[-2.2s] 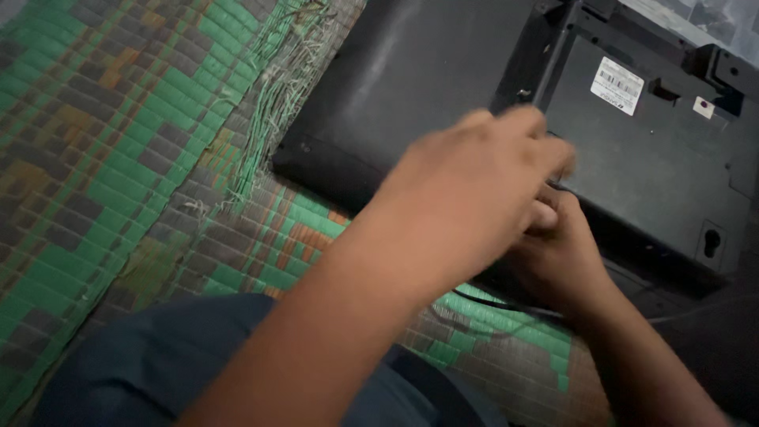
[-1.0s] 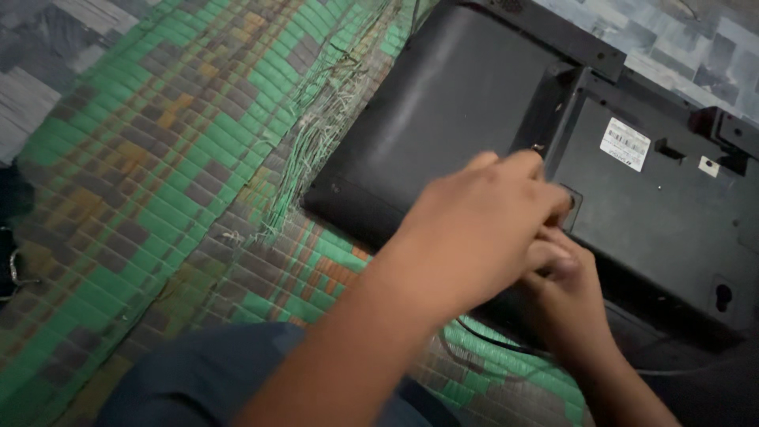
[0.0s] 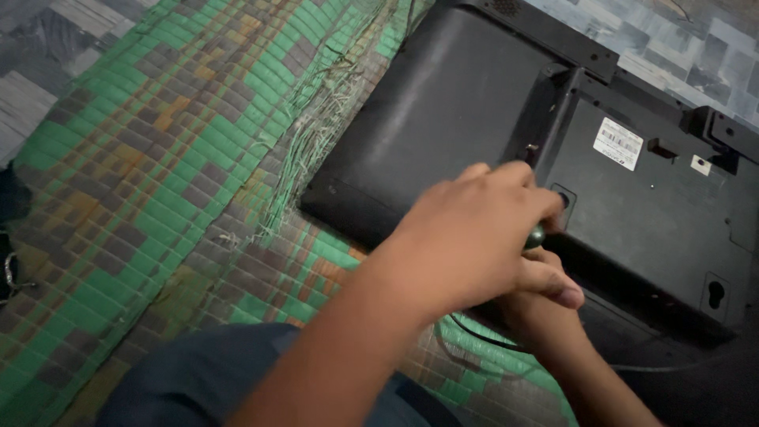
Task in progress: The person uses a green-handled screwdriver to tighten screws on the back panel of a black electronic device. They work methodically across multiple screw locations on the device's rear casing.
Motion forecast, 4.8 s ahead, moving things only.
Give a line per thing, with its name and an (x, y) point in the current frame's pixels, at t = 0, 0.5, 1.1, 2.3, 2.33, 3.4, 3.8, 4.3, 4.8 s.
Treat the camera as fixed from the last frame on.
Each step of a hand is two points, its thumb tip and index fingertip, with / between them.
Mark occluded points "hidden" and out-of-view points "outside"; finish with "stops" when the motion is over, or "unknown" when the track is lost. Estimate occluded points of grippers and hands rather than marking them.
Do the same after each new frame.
green-handled screwdriver: (535, 237) hidden hidden hidden hidden hidden hidden (475, 167) (432, 185)
left hand: (551, 268)/(547, 242) (569, 282)/(506, 235) (541, 243)/(534, 212) (531, 238)/(554, 219) (525, 238)/(539, 218) (515, 220)/(518, 216) (518, 207)/(512, 195) (500, 186)/(496, 164) (457, 165)/(450, 148)
right hand: (488, 271)/(486, 252) (494, 277)/(478, 270) (488, 258)/(495, 248) (473, 265)/(473, 249) (473, 263)/(473, 247) (444, 285)/(451, 270) (437, 282)/(451, 272) (441, 281)/(441, 278) (450, 266)/(456, 262)

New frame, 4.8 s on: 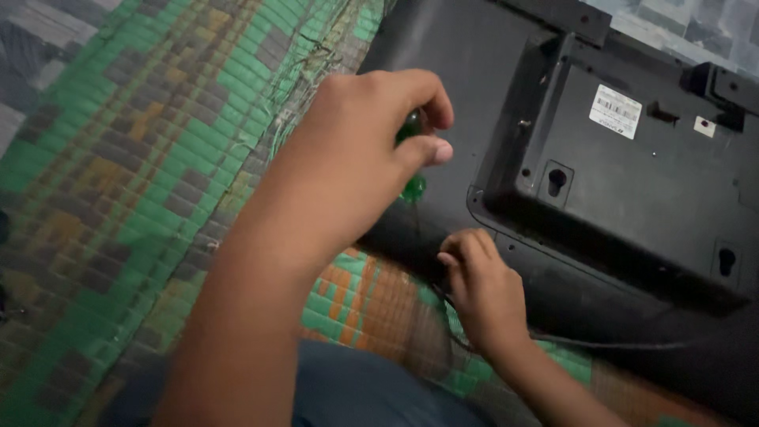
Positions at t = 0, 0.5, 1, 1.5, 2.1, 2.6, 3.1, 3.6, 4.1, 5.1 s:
green-handled screwdriver: (413, 178) (348, 92) (301, 96) (313, 93) (319, 96) (324, 101) hidden hidden hidden hidden
left hand: (436, 155)/(429, 137) (378, 88)/(368, 5) (323, 106)/(307, 31) (326, 104)/(322, 64) (331, 107)/(330, 81) (334, 108)/(334, 84) (335, 108)/(336, 92) (312, 102)/(317, 96) (317, 94)/(318, 90) (315, 90)/(320, 93)
right hand: (445, 257)/(451, 252) (439, 205)/(434, 203) (404, 178)/(394, 181) (381, 179)/(374, 171) (375, 184)/(375, 178) (373, 186)/(377, 180) (374, 189)/(374, 178) (370, 190)/(374, 179) (372, 190)/(371, 178) (367, 191)/(369, 175)

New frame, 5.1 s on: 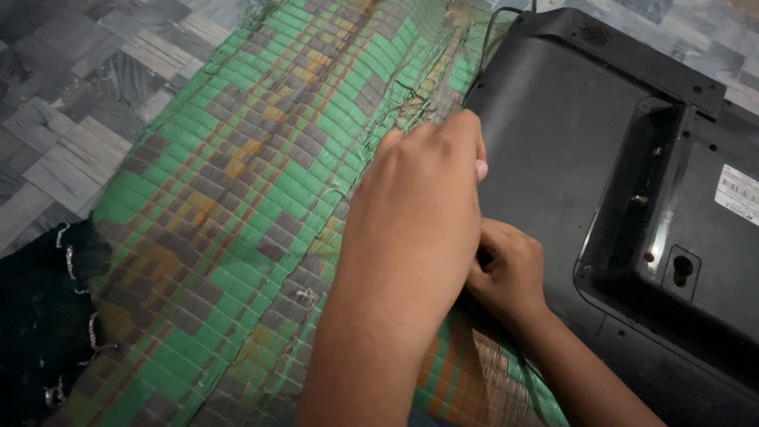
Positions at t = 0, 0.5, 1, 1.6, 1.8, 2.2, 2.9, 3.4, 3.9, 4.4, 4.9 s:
left hand: (463, 167)/(464, 168) (464, 163)/(465, 164) (469, 166)/(468, 165) (471, 168)/(471, 168) (478, 165)/(475, 164) (478, 166)/(474, 167) (487, 165)/(481, 166) (491, 170)/(479, 164) (492, 170)/(481, 164) (508, 183)/(489, 138) (470, 217)/(460, 218)
right hand: (457, 247)/(461, 230) (457, 250)/(459, 231) (454, 252)/(462, 235) (454, 252)/(464, 241) (451, 253)/(465, 242) (453, 252)/(466, 241) (456, 237)/(460, 241) (449, 240)/(459, 226) (456, 232)/(457, 235) (468, 228)/(450, 222) (455, 217)/(448, 203)

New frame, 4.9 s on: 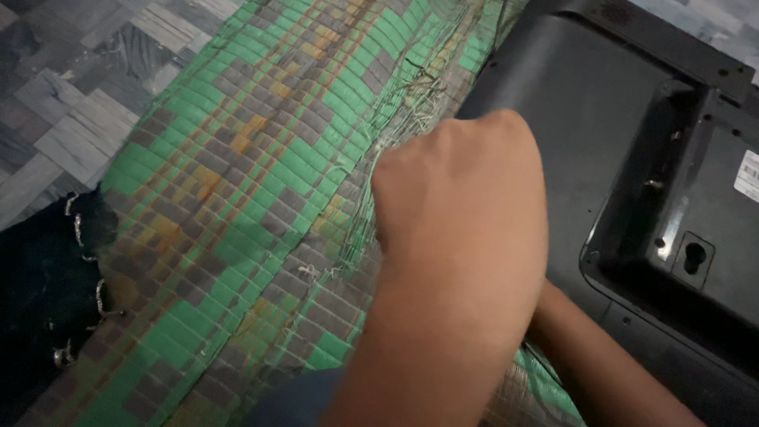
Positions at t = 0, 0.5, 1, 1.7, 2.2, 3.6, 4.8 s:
green-handled screwdriver: hidden hidden (526, 156) (503, 145) (486, 137) (510, 130) hidden
left hand: (479, 199)/(469, 199) (474, 175)/(476, 180) (513, 161)/(543, 146) (506, 140)/(468, 142) (511, 139)/(473, 116) (522, 137)/(556, 76) (498, 133)/(535, 118)
right hand: (465, 204)/(457, 190) (451, 188)/(447, 169) (447, 190)/(448, 157) (448, 177)/(460, 171) (443, 179)/(464, 192) (469, 177)/(469, 157) (459, 190)/(459, 157)

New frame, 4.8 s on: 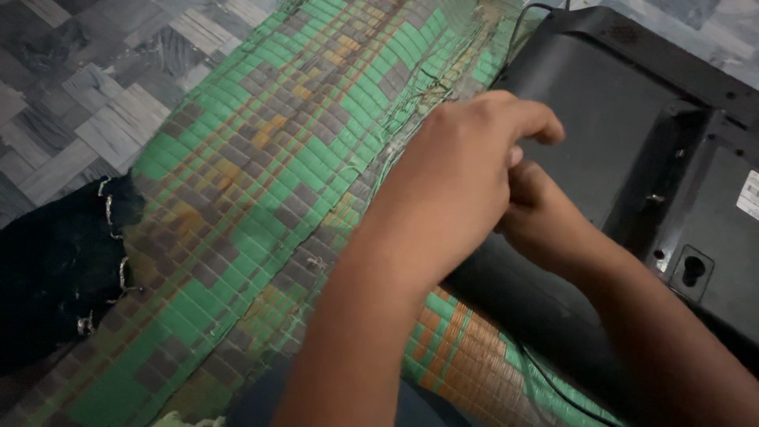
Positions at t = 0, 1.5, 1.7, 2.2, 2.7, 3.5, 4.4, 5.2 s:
left hand: (513, 142)/(549, 130) (519, 136)/(532, 91) (489, 139)/(521, 119) (527, 151)/(478, 114) (492, 125)/(476, 113) (511, 151)/(481, 122) (530, 146)/(513, 89) (512, 138)/(515, 116)
right hand: (472, 198)/(473, 166) (466, 187)/(463, 180) (467, 193)/(452, 177) (445, 188)/(447, 174) (447, 192)/(465, 165) (455, 175)/(461, 163) (467, 171)/(470, 160) (461, 194)/(462, 165)

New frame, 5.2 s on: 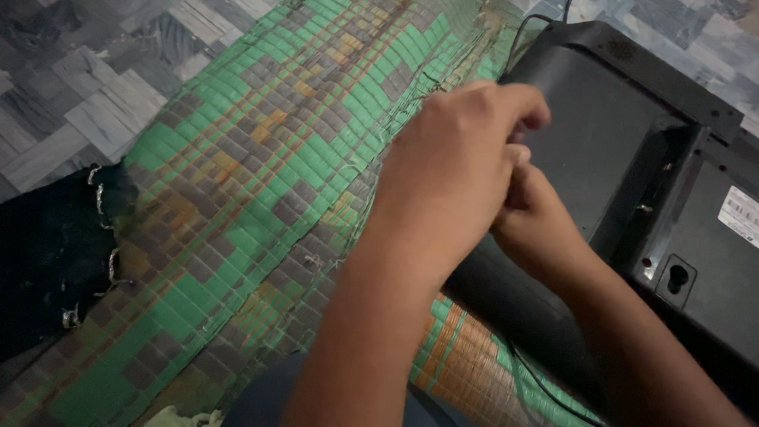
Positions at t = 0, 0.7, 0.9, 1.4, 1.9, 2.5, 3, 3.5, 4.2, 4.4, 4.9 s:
green-handled screwdriver: (513, 134) (506, 134) hidden hidden hidden (512, 127) (516, 135) (514, 130) (512, 127) (516, 96) (584, 120)
left hand: (529, 140)/(532, 118) (536, 165)/(489, 130) (561, 127)/(565, 81) (557, 135)/(552, 101) (535, 140)/(555, 84) (538, 150)/(527, 96) (535, 163)/(517, 119) (531, 146)/(518, 113) (527, 141)/(518, 113) (541, 110)/(525, 72) (621, 132)/(611, 87)
right hand: (468, 194)/(470, 164) (452, 186)/(458, 187) (465, 189)/(460, 181) (472, 179)/(472, 173) (471, 183)/(471, 170) (465, 190)/(464, 162) (463, 193)/(466, 179) (459, 199)/(460, 176) (447, 226)/(452, 227) (444, 235)/(449, 228) (539, 252)/(531, 260)

